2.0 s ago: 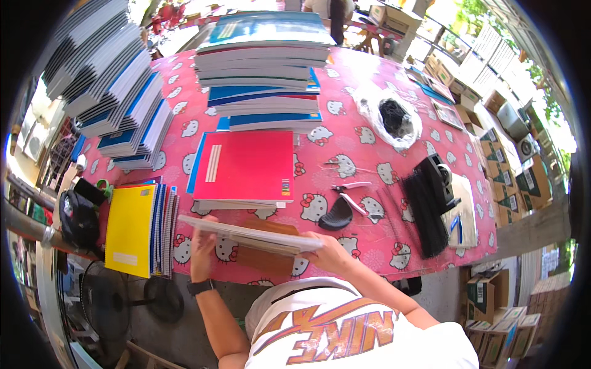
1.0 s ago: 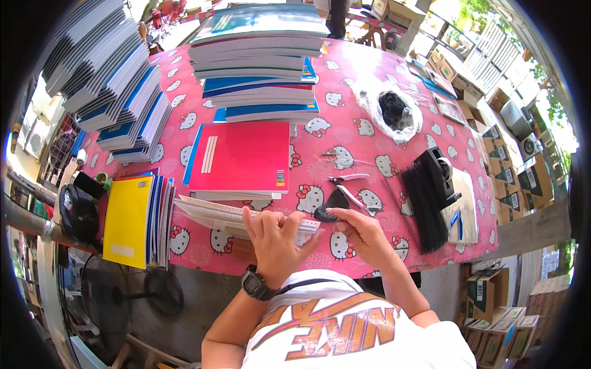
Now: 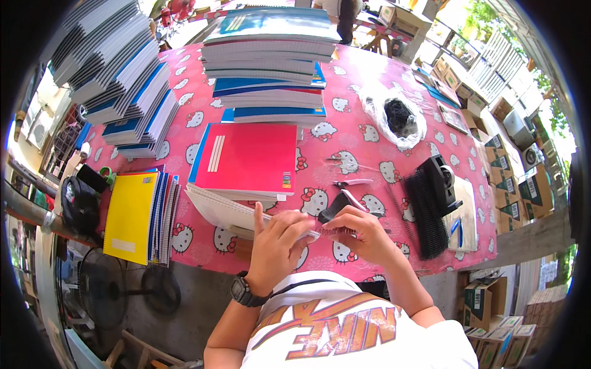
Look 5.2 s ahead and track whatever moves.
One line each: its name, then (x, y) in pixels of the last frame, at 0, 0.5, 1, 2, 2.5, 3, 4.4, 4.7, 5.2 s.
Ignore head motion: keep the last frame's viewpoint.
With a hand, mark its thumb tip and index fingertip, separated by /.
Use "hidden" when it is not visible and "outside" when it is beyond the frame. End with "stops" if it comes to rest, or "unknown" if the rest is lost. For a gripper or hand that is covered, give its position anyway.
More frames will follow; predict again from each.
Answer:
white-covered notebook: (245, 220) (244, 221) (244, 223) (240, 219) (242, 221) (232, 222) (229, 218) (236, 221) (253, 223)
black rubber pad: (336, 207) (336, 207) (334, 211) (323, 233) (326, 248) (322, 240) (305, 235) (296, 219) (285, 210)
black spiral coil: (358, 232) (352, 244) (354, 251) (354, 267) (350, 271) (335, 259) (324, 266) (318, 266) (305, 258)
left hand: (312, 241)/(311, 228) (311, 240)/(311, 231) (317, 241)/(314, 236) (314, 251)/(309, 243) (291, 251)/(286, 243) (297, 251)/(286, 238) (288, 246)/(270, 206) (284, 241)/(263, 204) (253, 226)/(237, 210)
right hand: (334, 238)/(326, 228) (336, 244)/(323, 228) (326, 227)/(343, 200) (333, 233)/(309, 231) (346, 258)/(311, 242) (337, 246)/(313, 230) (312, 243)/(297, 222) (302, 233)/(296, 213) (293, 220)/(286, 207)

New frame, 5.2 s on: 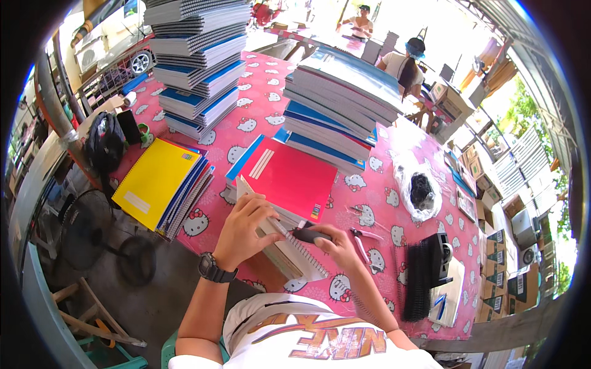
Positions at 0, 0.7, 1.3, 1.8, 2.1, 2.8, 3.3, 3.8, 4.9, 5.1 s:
white-covered notebook: (282, 235) (280, 239) (291, 243) (283, 257) (279, 256) (297, 267) (300, 273) (310, 275) (325, 283) (307, 274)
black rubber pad: (311, 235) (297, 231) (323, 247) (329, 253) (312, 260) (304, 238) (292, 230) (335, 239) (346, 255) (349, 259)
black spiral coil: (328, 276) (325, 273) (335, 272) (333, 287) (326, 290) (324, 280) (312, 278) (323, 274) (331, 255) (320, 265)
left hand: (280, 238)/(274, 219) (278, 238)/(271, 207) (280, 243)/(246, 203) (270, 248)/(260, 231) (271, 245)/(262, 228) (262, 227)/(261, 209) (269, 224)/(270, 206) (278, 232)/(283, 217) (334, 254)/(327, 246) (258, 218)/(265, 218)
right hand: (317, 245)/(311, 233) (310, 238)/(301, 222) (340, 249)/(312, 243) (339, 272)/(317, 251) (321, 265)/(304, 244) (308, 246)/(294, 231) (309, 234)/(293, 222) (332, 247)/(343, 226) (331, 255)/(337, 245) (369, 264)/(381, 213)

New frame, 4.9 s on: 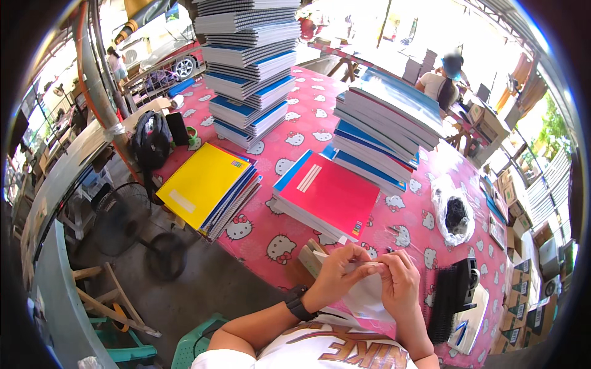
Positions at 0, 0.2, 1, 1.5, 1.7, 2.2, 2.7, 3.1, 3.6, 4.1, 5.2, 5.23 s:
white-covered notebook: (365, 291) (355, 278) (197, 183) (206, 180) stops
red notebook: (331, 195) (331, 195) (331, 195) (331, 195) (331, 194) (331, 193) (346, 239) (356, 256) (355, 267) (348, 252) (341, 256) (341, 256)
black spiral coil: (374, 266) (367, 271) (222, 195) (228, 193) stops
black spiral coil: hidden hidden hidden hidden hidden hidden hidden (436, 274) (436, 274) (436, 274) (426, 287) (426, 287)
left hand: (372, 268)/(366, 260) (309, 227)/(315, 228) (238, 182)/(214, 166) (316, 223)/(322, 205) (320, 225)/(327, 214) (321, 222)/(323, 213) (331, 258)/(334, 241) (312, 231)/(317, 209) (308, 239)/(311, 223) (302, 235)/(306, 219) (345, 274)/(342, 234) (359, 291)/(364, 250)
right hand: (370, 268)/(376, 260) (404, 278)/(419, 233) (386, 286)/(390, 272) (368, 292)/(370, 278) (370, 296)/(372, 282) (363, 293)/(365, 281) (370, 269)/(372, 254) (364, 302)/(367, 294) (360, 311)/(366, 298) (356, 300)/(361, 289) (413, 286)/(418, 284) (413, 286)/(418, 284)

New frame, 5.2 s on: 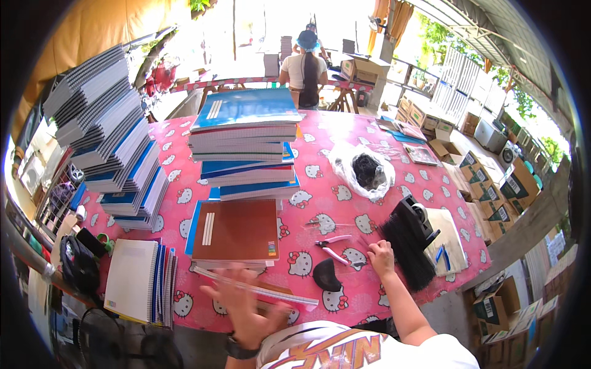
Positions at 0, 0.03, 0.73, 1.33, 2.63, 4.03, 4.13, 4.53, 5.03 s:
red notebook: (260, 289) (260, 289) (253, 285) (249, 286) (252, 286) (248, 292) stops
black rubber pad: (326, 275) (326, 275) (326, 275) (326, 275) (326, 275) (324, 275) (326, 263) (311, 274) (300, 272)
black spiral coil: (374, 254) (374, 254) (338, 293) (329, 290) (331, 283) (330, 306) (333, 311) (347, 316) (343, 325)
left hand: (277, 299)/(247, 271) (301, 306)/(275, 272) (315, 307)/(311, 291) (306, 304)/(308, 302) (311, 299)/(308, 298) (315, 318)/(313, 310) (311, 319)/(311, 311) (315, 321)/(315, 307) (310, 322)/(309, 313)
right hand: (368, 253)/(371, 249) (368, 254)/(370, 249) (336, 302)/(324, 292) (329, 300)/(321, 291) (326, 301)/(317, 292) (326, 291)/(332, 270) (323, 282)/(331, 258) (312, 294)/(304, 264) (296, 287)/(302, 261)

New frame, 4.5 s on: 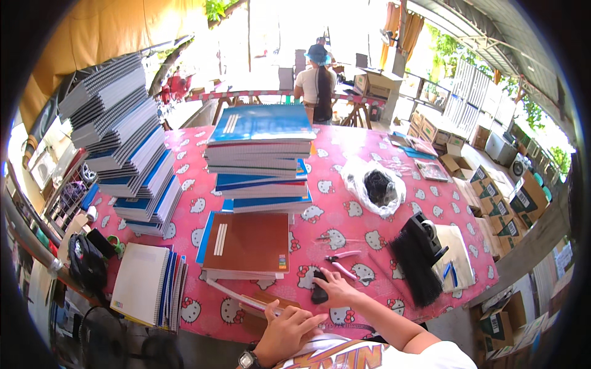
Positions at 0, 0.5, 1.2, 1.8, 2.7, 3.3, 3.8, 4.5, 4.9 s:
black rubber pad: (319, 288) (309, 285) (319, 306) (330, 297) (312, 294) (304, 309) (286, 307) (275, 306) (274, 277)
black spiral coil: (351, 326) (344, 331) (336, 335) (333, 321) (329, 321) (324, 323) (322, 324) (313, 324) (311, 314)
left hand: (321, 333)/(322, 319) (316, 333)/(316, 324) (316, 333)/(312, 324) (301, 322)/(291, 316) (294, 320)/(280, 308) (278, 314)/(263, 300) (278, 314)/(256, 289) (278, 314)/(239, 279) (266, 304)/(215, 278)
right hand: (319, 307)/(313, 278) (304, 300)/(312, 275) (335, 309)/(314, 307) (326, 310)/(322, 290) (311, 306)/(310, 285) (324, 313)/(298, 307) (303, 314)/(285, 302) (288, 318)/(267, 300) (271, 284)/(273, 273)

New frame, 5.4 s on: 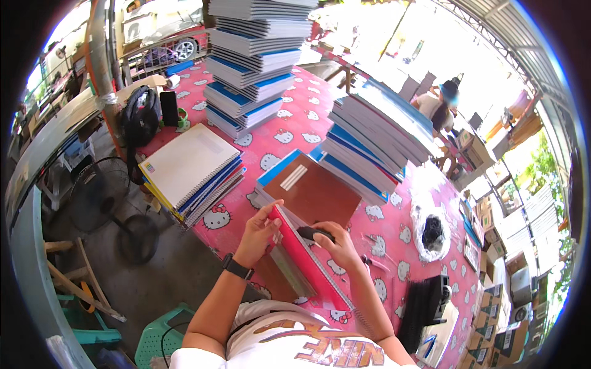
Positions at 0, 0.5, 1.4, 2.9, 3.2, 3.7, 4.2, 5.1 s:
red notebook: (308, 260) (309, 263) (337, 287) (329, 305) (305, 230) (186, 162) (192, 155) (192, 155)
brown notebook: (313, 193) (313, 193) (313, 193) (313, 193) (313, 193) (313, 193) (313, 193) (329, 230)
black rubber pad: (315, 234) (313, 226) (344, 264) hidden hidden (336, 254) (336, 254) hidden
black spiral coil: (328, 277) (319, 265) (344, 286) (344, 270) (314, 199) (211, 174) stops
left hand: (282, 221)/(281, 200) (281, 226)/(282, 206) (311, 249)/(319, 231) (350, 274)/(346, 266) (240, 187)/(238, 189) (201, 184)/(186, 157) (207, 178)/(206, 167) (312, 249)/(312, 247)
right hand: (311, 237)/(315, 225) (320, 231)/(309, 223) (346, 265)/(359, 250) (349, 274)/(359, 267) (423, 268)/(444, 244) (372, 277)/(375, 268) (351, 286)/(353, 280) (365, 260)/(348, 258)

